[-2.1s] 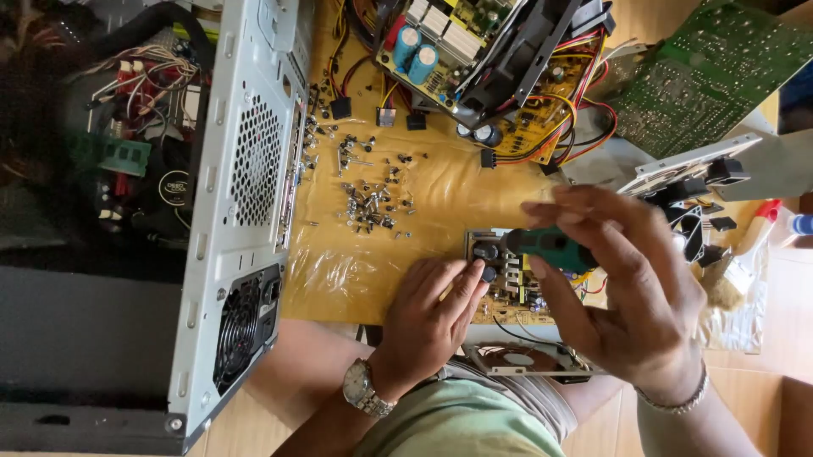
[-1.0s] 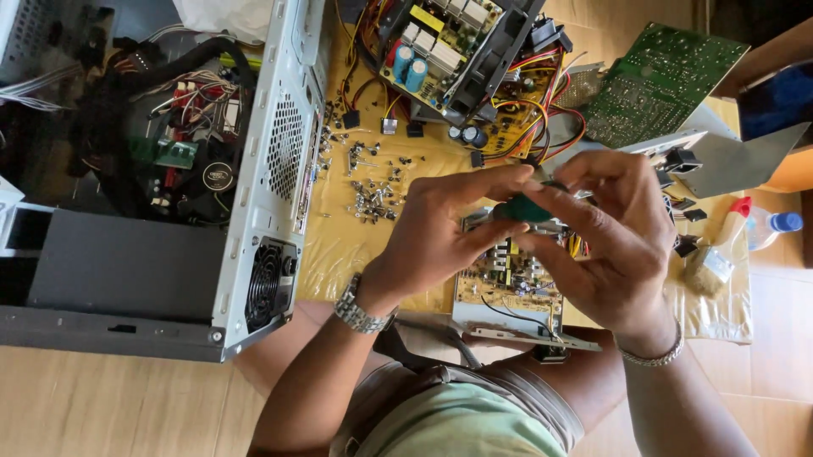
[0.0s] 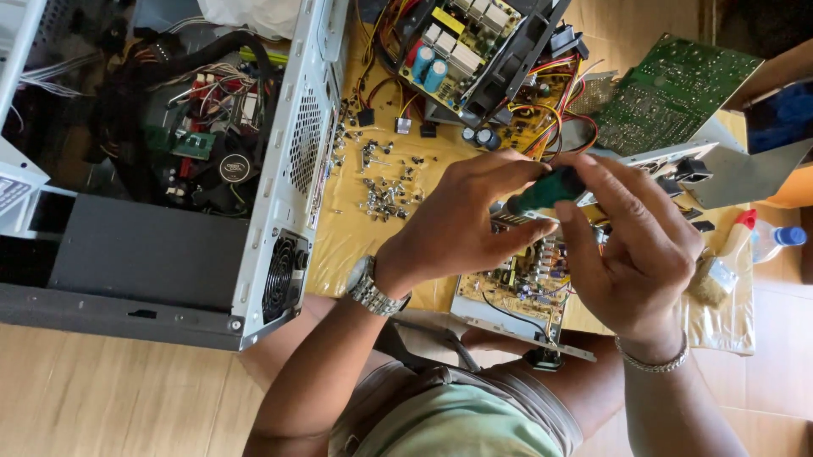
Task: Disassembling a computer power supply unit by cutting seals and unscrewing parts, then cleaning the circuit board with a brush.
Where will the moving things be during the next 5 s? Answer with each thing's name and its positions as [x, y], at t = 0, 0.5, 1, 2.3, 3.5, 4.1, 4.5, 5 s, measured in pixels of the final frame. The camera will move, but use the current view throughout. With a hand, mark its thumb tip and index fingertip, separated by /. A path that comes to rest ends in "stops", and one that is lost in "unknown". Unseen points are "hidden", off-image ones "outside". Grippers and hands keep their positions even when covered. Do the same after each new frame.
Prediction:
green-handled screwdriver: [536, 197] [531, 198] [528, 200] [531, 200] [550, 202] [697, 337] [669, 342] [669, 332]
grey metal power supply base tray: [513, 305] [513, 305] [513, 305] [509, 300] [510, 296] [546, 294] stops
left hand: [557, 226]/[556, 174] [534, 213]/[545, 193] [547, 225]/[514, 201] [469, 221]/[478, 214] [477, 224]/[478, 215] [508, 269]/[501, 250] [522, 335]/[523, 280] [527, 328]/[525, 283]
right hand: [567, 200]/[581, 163] [563, 206]/[562, 168] [519, 220]/[558, 156] [551, 202]/[562, 167] [591, 215]/[614, 173] [755, 370]/outside [703, 372]/[763, 352] [700, 365]/[741, 340]

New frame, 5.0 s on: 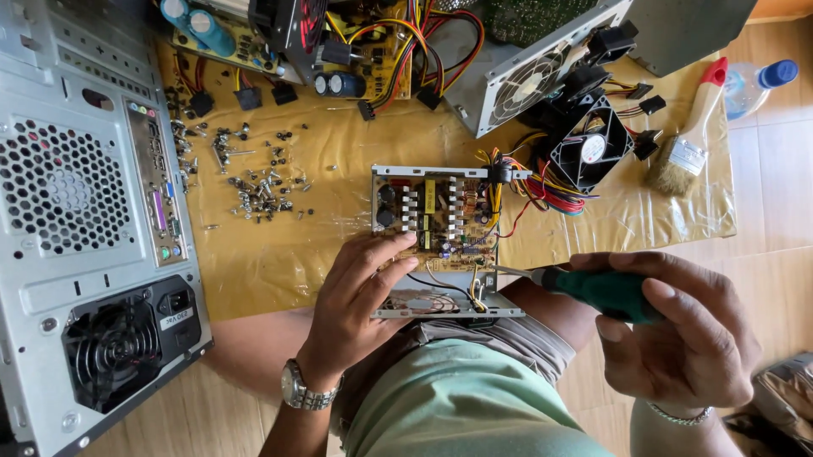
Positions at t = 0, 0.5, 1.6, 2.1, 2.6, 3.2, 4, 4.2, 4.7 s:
green-handled screwdriver: [578, 283] [569, 282] [573, 265] [578, 268] [582, 264] [586, 263] [631, 267] [659, 261] [640, 286]
yellow power supply circuit board: [436, 223] [437, 221] [438, 220] [437, 219] [434, 217] [433, 216] [428, 199] [419, 199] [410, 202]
grey metal power supply base tray: [441, 264] [441, 263] [443, 262] [475, 260] [483, 262] [482, 264] [493, 288] stops
left hand: [432, 307]/[417, 257] [433, 293]/[417, 259] [428, 293]/[416, 259] [458, 321]/[478, 265] [443, 294]/[463, 277] [440, 289]/[461, 279] [462, 247]/[464, 282] [490, 238]/[472, 275] [473, 237]/[484, 275]
right hand: [617, 315]/[658, 280] [551, 289]/[653, 280] [623, 291]/[659, 242] [628, 295]/[637, 235] [628, 294]/[626, 234] [616, 273]/[634, 238] [653, 273]/[695, 219] [688, 273]/[764, 223] [669, 304]/[728, 273]

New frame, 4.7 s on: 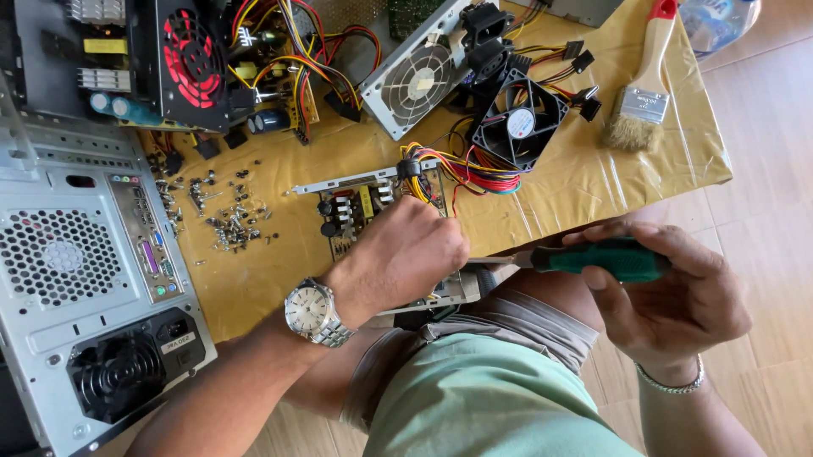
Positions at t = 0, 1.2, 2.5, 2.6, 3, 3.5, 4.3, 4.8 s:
green-handled screwdriver: [563, 259] [571, 267] [508, 250] [497, 251] [475, 252] [468, 250] [440, 248] [438, 235]
grey metal power supply base tray: [445, 286] [380, 179] [426, 267] [417, 267] stops
left hand: [416, 234]/[428, 269] [438, 241]/[437, 275] [375, 240]/[383, 270] [366, 245]/[365, 281] [355, 262]/[355, 287] [354, 269]/[363, 293] [359, 269]/[369, 285] [359, 272]/[370, 287]
right hand: [594, 273]/[649, 231] [591, 278]/[650, 245] [511, 258]/[560, 198] [497, 257]/[535, 198] [478, 254]/[512, 194] [466, 254]/[496, 196] [459, 278]/[442, 195] [432, 260]/[435, 183]

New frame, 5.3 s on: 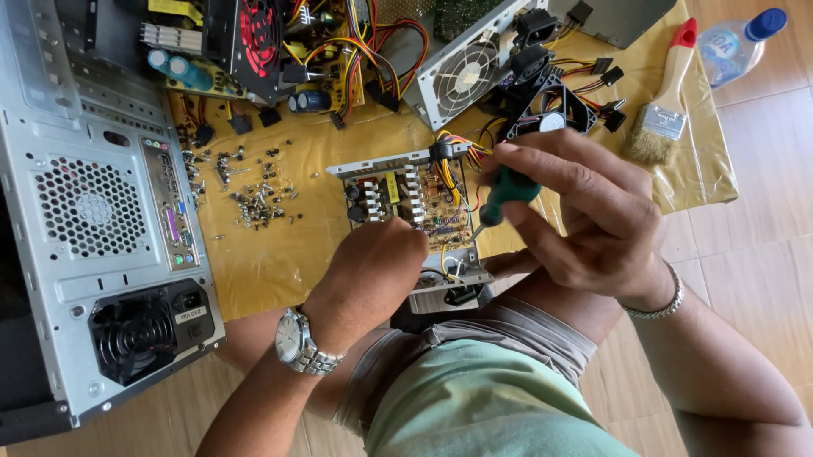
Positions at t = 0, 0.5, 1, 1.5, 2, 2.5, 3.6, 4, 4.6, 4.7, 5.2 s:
green-handled screwdriver: [502, 201] [510, 201] [523, 204] [516, 203] [545, 203] [605, 203] [578, 181] [568, 177] stops
yellow power supply circuit board: [409, 206] [408, 206] [404, 205] [397, 204] [394, 202] [394, 202] [349, 214] [367, 208] [398, 214] [400, 216] [399, 224]
grey metal power supply base tray: [438, 256] [434, 256] [410, 246] [407, 244] [405, 243] [393, 244] [357, 252] [376, 250] [411, 265] [416, 267] [428, 274]
left hand: [382, 258]/[392, 276] [382, 254]/[388, 272] [349, 279]/[325, 229] [390, 289]/[350, 226] [387, 281]/[349, 221] [364, 273]/[343, 232] [338, 234]/[308, 200] [336, 223]/[329, 205] [359, 233]/[346, 219] [360, 240]/[332, 212] [353, 233]/[333, 202]
right hand: [503, 202]/[502, 152] [527, 204]/[509, 128] [553, 220]/[576, 148] [559, 220]/[581, 155] [610, 221]/[641, 155] [662, 202]/[709, 188] [606, 199]/[629, 171] [537, 232]/[544, 216] [478, 252]/[473, 236] [475, 252]/[473, 239] [482, 252]/[479, 240]

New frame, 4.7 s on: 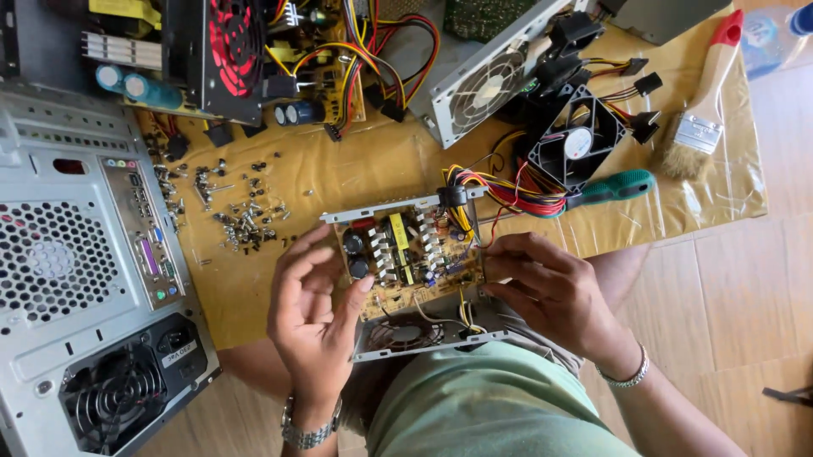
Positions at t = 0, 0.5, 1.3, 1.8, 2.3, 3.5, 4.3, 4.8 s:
yellow power supply circuit board: [409, 256] [407, 264] [406, 265] [392, 268] [392, 269] [398, 281] [405, 324] [403, 293]
grey metal power supply base tray: [426, 308] [439, 314] [447, 303] stops
wooden paintbrush with red tip: [704, 102] [704, 102] [704, 102] [704, 102] [704, 102] [704, 102] [716, 91] [726, 212]
left hand: [364, 280]/[331, 251] [355, 271]/[329, 229] [359, 277]/[334, 237] [360, 283]/[326, 239] [356, 280]/[326, 240] [349, 278]/[324, 230] [365, 330]/[371, 304] [357, 308]/[345, 239]
right hand: [489, 287]/[487, 273] [498, 289]/[494, 276] [479, 295]/[485, 304] [474, 292]/[473, 283] [478, 296]/[475, 295] [245, 195]/[259, 212] [667, 146]/[726, 104] [744, 293]/[702, 219]

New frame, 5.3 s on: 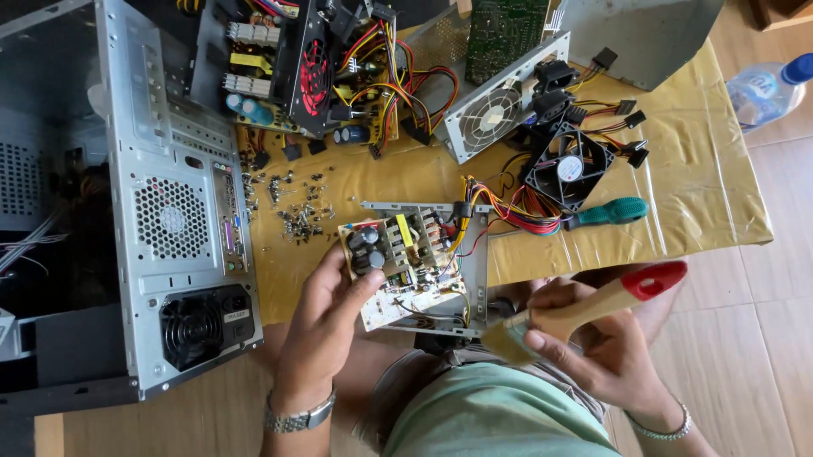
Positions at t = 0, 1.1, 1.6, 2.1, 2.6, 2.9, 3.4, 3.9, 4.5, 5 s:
wooden paintbrush with red tip: [582, 311] [489, 285] [491, 280] [487, 269] [483, 346] [458, 348] [428, 391] [475, 385] [483, 343] [526, 307]
left hand: [376, 271]/[383, 241] [385, 283]/[388, 238] [383, 282]/[381, 242] [379, 287]/[372, 232] [373, 291]/[353, 226] [377, 289]/[356, 229] [373, 296]/[354, 234] [369, 288]/[355, 231] [369, 292]/[359, 237] [358, 280]/[367, 248]
right hand: [531, 339]/[533, 310] [441, 274]/[453, 249] [454, 296]/[448, 271] [468, 300]/[450, 273] [438, 345]/[440, 311] [410, 335]/[417, 310] [420, 385]/[382, 343] [461, 390]/[419, 367] [451, 331]/[444, 308] [495, 315]/[477, 291]

